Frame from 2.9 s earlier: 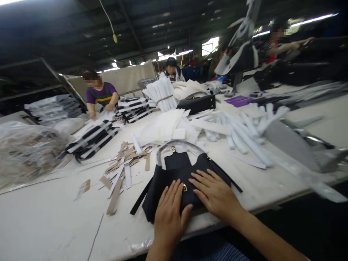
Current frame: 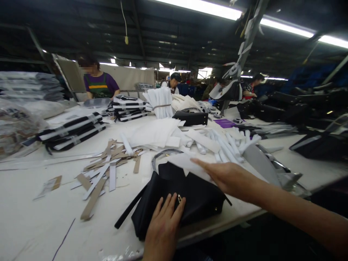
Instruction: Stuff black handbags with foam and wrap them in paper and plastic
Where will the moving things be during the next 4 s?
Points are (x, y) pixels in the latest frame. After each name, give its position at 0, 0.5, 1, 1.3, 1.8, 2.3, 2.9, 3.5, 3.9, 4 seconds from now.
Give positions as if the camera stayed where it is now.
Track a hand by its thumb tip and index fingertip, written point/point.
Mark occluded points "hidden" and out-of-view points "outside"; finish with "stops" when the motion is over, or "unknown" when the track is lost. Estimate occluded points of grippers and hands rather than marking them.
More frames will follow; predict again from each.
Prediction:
black handbag: (179, 194) (180, 205) (176, 207) (175, 195) (175, 197) (176, 196) (171, 199) (178, 194) (180, 196) (181, 196)
thin white wrapping sheet: (188, 164) (176, 161) (176, 190) (188, 162) (201, 177) (178, 162) (181, 191) (185, 188) (186, 190) (187, 191)
left hand: (170, 215)/(185, 199) (171, 215)/(185, 200) (173, 217)/(180, 202) (172, 214)/(185, 198) (176, 215)/(185, 198) (175, 214)/(185, 199) (178, 218)/(184, 201) (153, 216)/(153, 198) (154, 204)/(152, 179) (152, 207)/(154, 181)
right hand: (213, 173)/(196, 161) (204, 173)/(195, 163) (206, 180)/(202, 181) (202, 184)/(197, 184) (205, 216)/(193, 185) (203, 185)/(188, 178) (192, 217)/(172, 198) (187, 221)/(169, 199) (186, 228)/(170, 198) (186, 232)/(170, 197)

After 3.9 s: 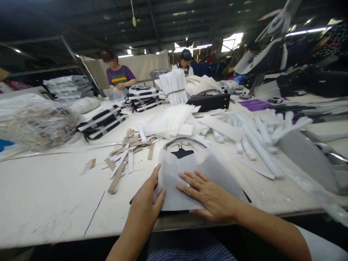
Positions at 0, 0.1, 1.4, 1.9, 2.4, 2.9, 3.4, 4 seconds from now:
left hand: (162, 189)/(160, 166) (161, 191)/(162, 168) (182, 191)/(185, 180) (182, 192)/(186, 182) (183, 193)/(187, 181) (183, 193)/(188, 182) (182, 196)/(187, 180) (184, 198)/(185, 179)
right hand: (193, 215)/(177, 186) (193, 219)/(178, 185) (195, 186)/(188, 184) (195, 188)/(188, 187) (197, 192)/(189, 185) (196, 194)/(186, 182) (197, 195)/(186, 180) (202, 201)/(192, 180)

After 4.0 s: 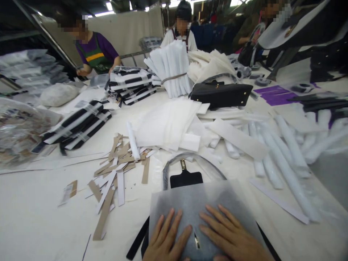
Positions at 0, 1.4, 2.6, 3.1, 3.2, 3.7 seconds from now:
black handbag: (196, 225) (192, 209) (196, 222) (197, 235) (199, 245) (197, 246)
thin white wrapping sheet: (200, 221) (195, 216) (204, 228) (206, 232) (209, 241) (207, 254)
left hand: (190, 258)/(191, 227) (179, 206)/(177, 202) (199, 248)/(197, 212) (198, 247)/(198, 216) (198, 251)/(198, 219) (190, 257)/(190, 243)
right hand: (213, 257)/(201, 228) (213, 200)/(208, 197) (205, 195)/(202, 188) (183, 176)/(180, 167) (193, 207)/(188, 204) (210, 244)/(191, 244)

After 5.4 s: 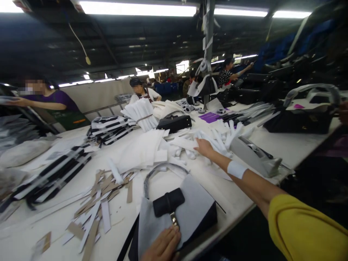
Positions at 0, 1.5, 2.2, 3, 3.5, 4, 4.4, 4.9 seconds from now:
thin white wrapping sheet: (182, 212) (178, 208) (178, 213) (173, 216) (174, 213) (173, 213) (175, 214) (174, 216)
rectangular white foam pad: (185, 144) (176, 219) (176, 218) (177, 213) (177, 216) (177, 217) (175, 218) (172, 222)
foam roll in plastic sleeve: hidden hidden (225, 155) (183, 243) (184, 247) (183, 244) (180, 245) (190, 238)
foam roll in plastic sleeve: hidden hidden (230, 155) (182, 260) (188, 257) stops
left hand: (175, 251)/(183, 234) (185, 245)/(185, 220) (165, 240)/(185, 221) (176, 235)/(185, 214) (174, 238)/(185, 218) (184, 232)/(191, 213) (180, 233)/(191, 215) (176, 234)/(189, 219)
right hand: (194, 146)/(194, 140) (186, 225)/(176, 220) (225, 161)/(225, 157) (212, 234)/(200, 234) (208, 230)/(194, 223) (207, 221)/(194, 218) (224, 228)/(221, 217) (215, 231)/(209, 214)

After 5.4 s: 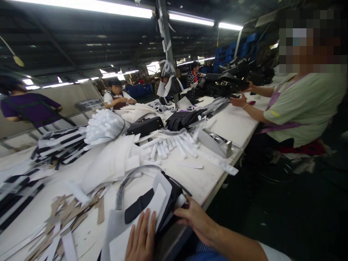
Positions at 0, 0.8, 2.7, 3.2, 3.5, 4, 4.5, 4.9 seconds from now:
black handbag: (146, 221) (144, 214) (141, 218) (153, 218) (155, 219) (147, 230) (146, 232) (146, 227)
thin white wrapping sheet: (142, 216) (141, 210) (138, 211) (152, 212) (154, 213) (146, 224) (145, 226) (146, 221)
rectangular white foam pad: (140, 226) (138, 219) (137, 216) (158, 215) (159, 218) (149, 232) (149, 231) (149, 227)
foam roll in plastic sleeve: (169, 217) (153, 260) stops
left hand: (150, 233)/(153, 215) (144, 228)/(151, 210) (139, 235)/(147, 210) (164, 225)/(169, 209) (169, 225)/(172, 207) (160, 242)/(163, 224) (160, 242)/(163, 222) (158, 238)/(162, 218)
right hand: (173, 212)/(171, 199) (209, 154)/(205, 155) (165, 177)/(162, 176) (194, 169)/(192, 167) (150, 183)/(159, 185) (147, 187)/(151, 184) (151, 187)/(150, 164) (176, 203)/(166, 209)

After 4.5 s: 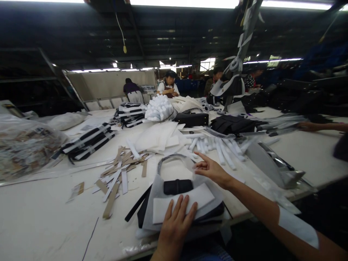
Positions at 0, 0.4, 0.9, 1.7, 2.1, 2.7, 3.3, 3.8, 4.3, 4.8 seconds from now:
foam roll in plastic sleeve: hidden hidden hidden (198, 227) (198, 227) (205, 240) (206, 250) (207, 239) stops
left hand: (190, 218)/(197, 205) (189, 214)/(196, 201) (188, 214)/(196, 201) (200, 220)/(207, 208) (201, 219)/(206, 207) (200, 219)/(206, 205) (199, 218)/(206, 206) (200, 219)/(206, 207) (201, 220)/(206, 207) (208, 222)/(204, 201)
right hand: (195, 171)/(194, 153) (214, 197)/(204, 196) (215, 215)/(205, 206) (204, 187)/(198, 184) (195, 177)/(192, 178) (228, 237)/(228, 246) outside/(235, 240) (226, 245)/(215, 240) (218, 216)/(210, 210) (219, 222)/(211, 218)

